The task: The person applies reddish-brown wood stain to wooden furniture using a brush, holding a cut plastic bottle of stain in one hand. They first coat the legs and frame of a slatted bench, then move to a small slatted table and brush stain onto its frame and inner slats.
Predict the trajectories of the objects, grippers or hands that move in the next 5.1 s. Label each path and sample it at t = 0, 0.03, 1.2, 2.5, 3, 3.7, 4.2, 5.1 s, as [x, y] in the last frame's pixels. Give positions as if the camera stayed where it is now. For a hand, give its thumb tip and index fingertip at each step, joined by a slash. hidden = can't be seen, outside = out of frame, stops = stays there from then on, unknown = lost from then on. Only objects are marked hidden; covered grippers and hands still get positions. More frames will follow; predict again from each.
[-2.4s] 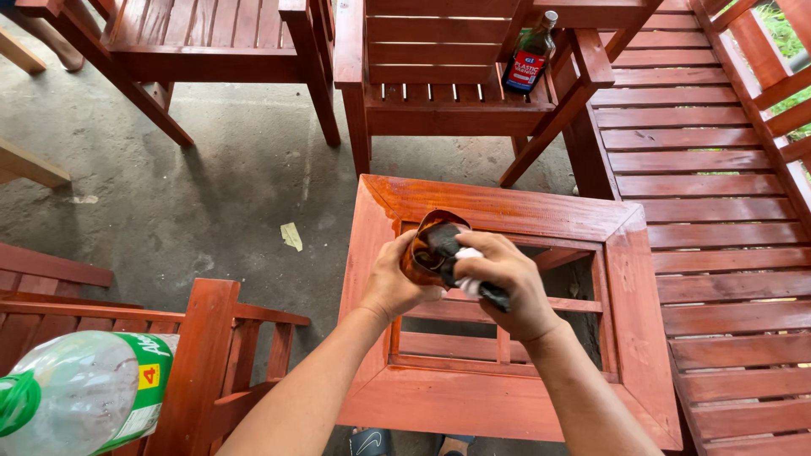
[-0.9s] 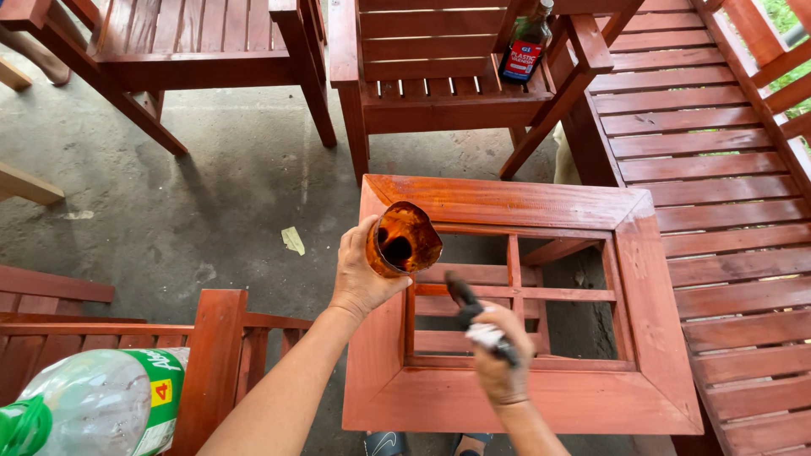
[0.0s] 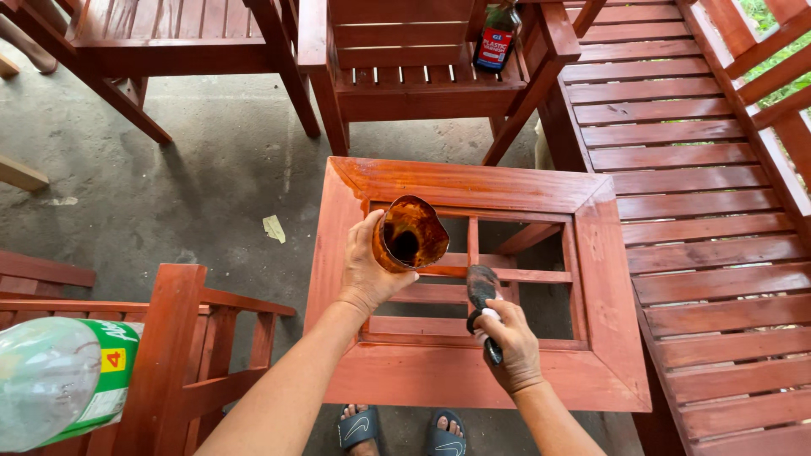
cut plastic bottle of stain: [409, 234] [411, 235] [416, 237] [415, 240] [393, 240] [397, 236] [402, 232] [372, 229]
black-handled brush wrapped in white cloth: [483, 307] [487, 308] [481, 290] [456, 309] [417, 297] [471, 301] [464, 308] [419, 304]
left hand: [415, 273]/[383, 213] [417, 273]/[385, 213] [423, 276]/[390, 218] [427, 280]/[386, 224] [408, 279]/[361, 225] [413, 276]/[368, 220] [415, 273]/[373, 216] [387, 267]/[339, 213]
right hand: [487, 331]/[478, 324] [493, 332]/[484, 324] [482, 309]/[480, 304] [451, 345]/[446, 341] [418, 307]/[428, 310] [470, 291]/[472, 289] [470, 298]/[469, 302] [419, 296]/[419, 294]

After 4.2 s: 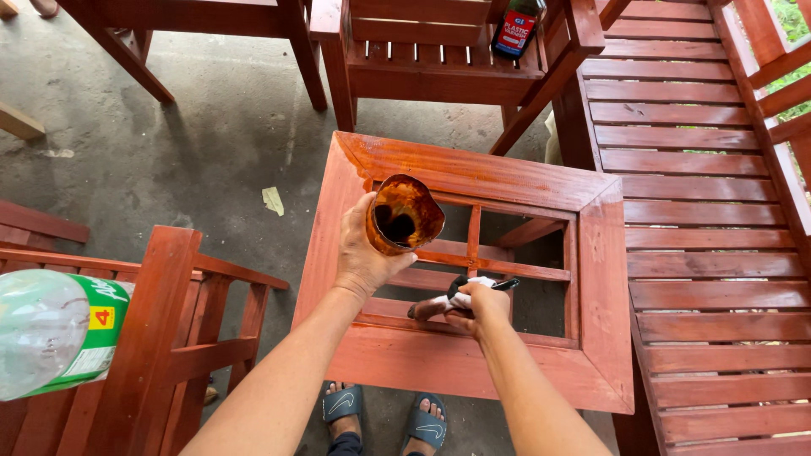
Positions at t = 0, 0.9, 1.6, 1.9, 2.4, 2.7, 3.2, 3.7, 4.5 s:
cut plastic bottle of stain: [403, 214] [373, 208] [373, 205] [376, 209] [374, 211] [377, 208] [372, 208] [373, 211] [381, 209]
black-handled brush wrapped in white cloth: [459, 296] [414, 288] [423, 277] [417, 292] [419, 276] [394, 288] [459, 289] [392, 279] [459, 282]
left hand: [413, 256]/[375, 195] [385, 249]/[341, 188] [382, 247]/[342, 185] [384, 251]/[344, 189] [384, 250]/[345, 190] [385, 251]/[345, 188] [384, 249]/[344, 187] [386, 251]/[343, 189] [393, 248]/[349, 187]
right hand: [465, 287]/[464, 290] [415, 280]/[415, 279] [427, 273]/[427, 272] [423, 288]/[424, 288] [418, 272]/[424, 267] [401, 302]/[392, 293] [463, 299]/[457, 287] [392, 283]/[386, 281] [452, 284]/[458, 277]

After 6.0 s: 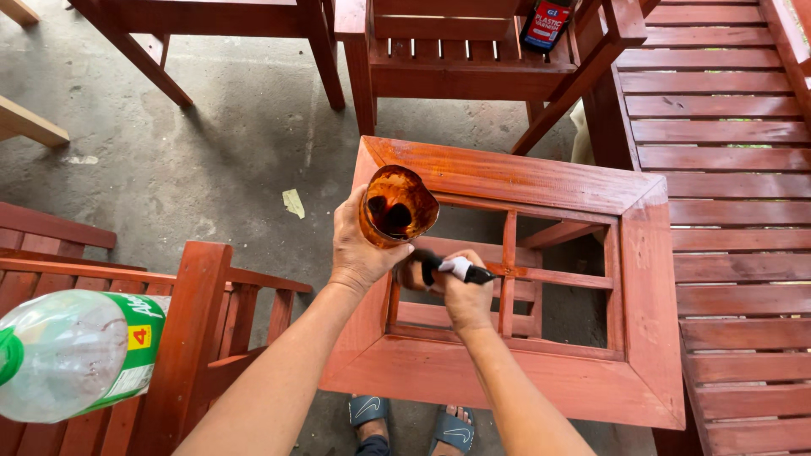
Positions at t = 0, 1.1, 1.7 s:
cut plastic bottle of stain: [397, 206] [399, 206] [380, 208]
black-handled brush wrapped in white cloth: [444, 269] [443, 282] [426, 279]
left hand: [411, 247]/[365, 187] [415, 246]/[366, 187] [398, 247]/[348, 189]
right hand: [439, 270]/[444, 264] [444, 277]/[445, 273] [421, 270]/[422, 266]

